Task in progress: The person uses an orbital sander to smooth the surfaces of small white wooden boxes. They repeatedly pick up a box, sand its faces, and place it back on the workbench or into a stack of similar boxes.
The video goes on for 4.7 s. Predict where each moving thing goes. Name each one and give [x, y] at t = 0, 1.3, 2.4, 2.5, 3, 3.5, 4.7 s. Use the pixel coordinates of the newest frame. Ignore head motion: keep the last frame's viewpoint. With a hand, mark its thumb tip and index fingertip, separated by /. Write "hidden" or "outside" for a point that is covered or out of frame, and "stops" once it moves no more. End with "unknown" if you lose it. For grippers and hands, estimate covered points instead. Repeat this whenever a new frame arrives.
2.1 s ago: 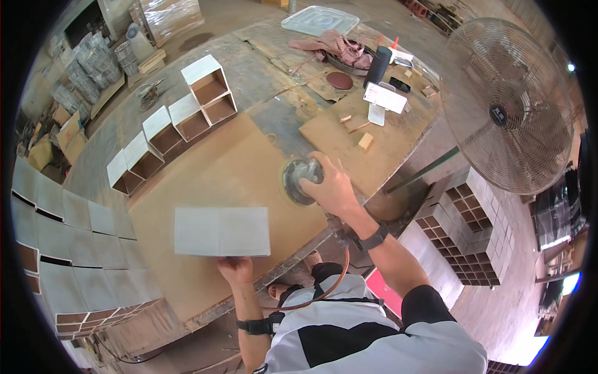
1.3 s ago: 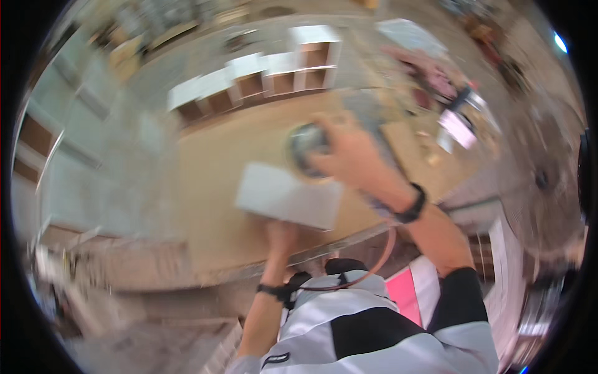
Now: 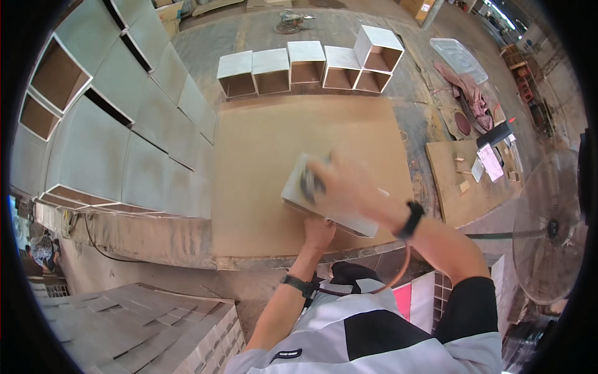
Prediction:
orbital sander: [315, 183] [435, 173] [439, 205] [443, 207] [439, 205] [449, 175] [302, 172]
white wooden box: [301, 183] [307, 182] [294, 182] [294, 182] [294, 182] [297, 183] [308, 195]
white wooden box: [356, 216] [352, 205] [352, 205] [347, 206] [327, 200] [343, 201] [364, 205]
left hand: [338, 214]/[335, 200] [327, 219]/[328, 207] [355, 221]/[353, 217] [356, 234]/[352, 230] [348, 230]/[341, 223] [320, 213]/[312, 199] [341, 217]/[336, 196]
right hand: [321, 189]/[315, 164] [438, 178]/[452, 159] [456, 211]/[447, 201] [459, 212]/[449, 202] [458, 209]/[447, 199] [470, 172]/[463, 157] [307, 178]/[298, 154]

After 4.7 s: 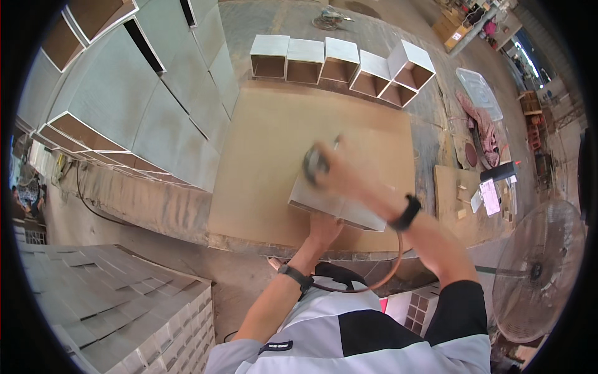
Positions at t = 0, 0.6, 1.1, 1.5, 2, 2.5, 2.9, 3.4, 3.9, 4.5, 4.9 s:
orbital sander: [318, 165] [364, 197] [362, 208] [434, 204] [438, 206] [395, 179] [313, 184] [321, 155] [357, 193] [372, 202] [438, 194]
white wooden box: [315, 190] [321, 185] [319, 185] [308, 181] [313, 171] [316, 183] [306, 179] [316, 189] [316, 181] [317, 182] [309, 177]
white wooden box: [364, 210] [360, 212] [360, 191] [346, 197] [343, 201] [355, 212] [360, 218] [357, 216] [355, 219] [348, 215] [342, 206]
left hand: [340, 218]/[340, 197] [342, 217]/[339, 193] [340, 212]/[340, 193] [321, 214]/[320, 200] [311, 191]/[326, 182] [329, 222]/[316, 208] [328, 217]/[329, 205] [329, 222]/[327, 213] [334, 223]/[329, 210] [328, 221]/[323, 218] [319, 215]/[316, 210]
right hand: [322, 172]/[317, 147] [368, 206]/[367, 181] [369, 213]/[371, 190] [433, 206]/[449, 189] [439, 210]/[454, 195] [399, 184]/[409, 153] [321, 187]/[318, 164] [319, 163]/[318, 143] [358, 208]/[356, 187] [376, 215]/[376, 195] [441, 195]/[453, 185]

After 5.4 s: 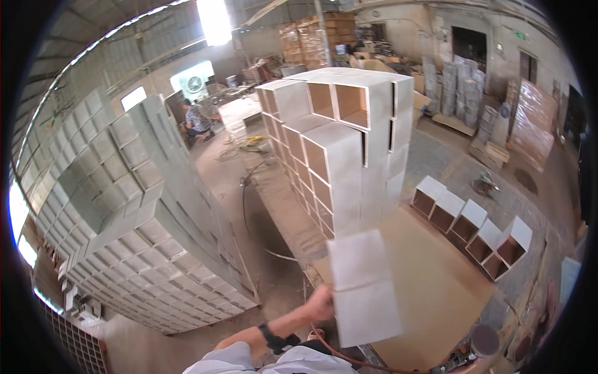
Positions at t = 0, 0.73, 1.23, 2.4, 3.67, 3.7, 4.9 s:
orbital sander: [478, 346] [456, 347] [461, 364] outside outside outside [462, 316]
white wooden box: [358, 259] [287, 94] hidden hidden hidden hidden hidden
white wooden box: [367, 313] [327, 114] stops
white wooden box: [515, 240] [515, 240] [515, 240] [514, 242] [518, 286] stops
white wooden box: [484, 241] [484, 241] [484, 241] [484, 241] [481, 241] [481, 242] [399, 299]
white wooden box: [495, 266] [495, 266] [495, 266] [495, 266] [502, 257] [502, 258] [426, 320]
left hand: [346, 301]/[354, 294] [305, 115]/[307, 112] [289, 117]/[283, 110] [502, 245]/[502, 235] [489, 264]/[481, 260] [491, 263]/[482, 262] [401, 329]/[396, 327]
right hand: [482, 349]/[473, 342] [460, 356]/[458, 348] outside/[461, 364] outside outside outside [462, 316]/[477, 301]

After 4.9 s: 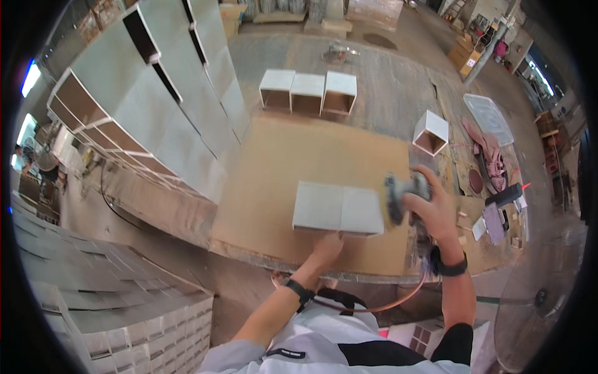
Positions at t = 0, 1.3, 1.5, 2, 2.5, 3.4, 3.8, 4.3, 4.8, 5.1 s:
orbital sander: [406, 197] [315, 140] [359, 129] [382, 211] [359, 217] [406, 188] [448, 242] [452, 216] [343, 189] [308, 197]
white wooden box: [318, 207] [330, 211] [328, 210] [325, 212] [323, 215] [304, 206] [301, 205] [303, 199] [314, 199] [308, 201]
white wooden box: [362, 211] [374, 230] [373, 222] [361, 216] [368, 211] [352, 214] [346, 214] [344, 221] [358, 229] [363, 225]
left hand: [344, 232]/[337, 232] [349, 237]/[348, 218] [351, 238]/[346, 220] [346, 236]/[343, 219] [346, 233]/[346, 215] [334, 230]/[329, 224] [330, 229]/[324, 219] [317, 216]/[328, 209] [339, 233]/[331, 215] [337, 228]/[335, 211]
right hand: [408, 199]/[411, 173] [320, 150]/[319, 119] [364, 135]/[371, 97] [386, 218]/[394, 191] [365, 216]/[370, 193] [405, 187]/[415, 174] [457, 247]/[459, 242] [459, 216]/[463, 199] [347, 194]/[352, 164] [314, 202]/[312, 180]

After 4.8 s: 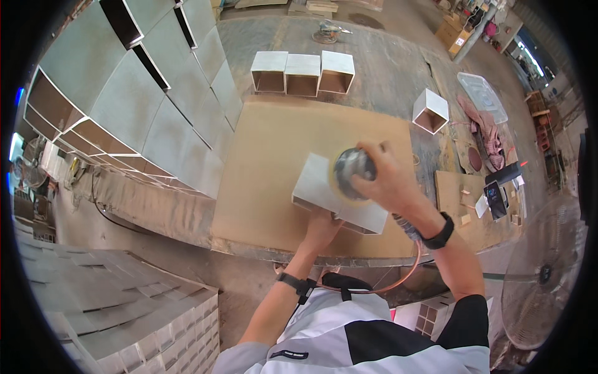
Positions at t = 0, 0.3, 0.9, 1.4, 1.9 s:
orbital sander: [354, 174] [314, 184] [318, 192] [365, 203] [384, 180]
white wooden box: [364, 213] [369, 208] [375, 207] [359, 215] [358, 205]
left hand: [346, 218]/[336, 201] [344, 214]/[340, 196] [341, 221]/[337, 213] [340, 219]/[338, 205] [334, 221]/[327, 213]
right hand: [358, 179]/[362, 147] [322, 189]/[317, 166] [325, 190]/[324, 165] [369, 209]/[373, 188] [383, 181]/[387, 162]

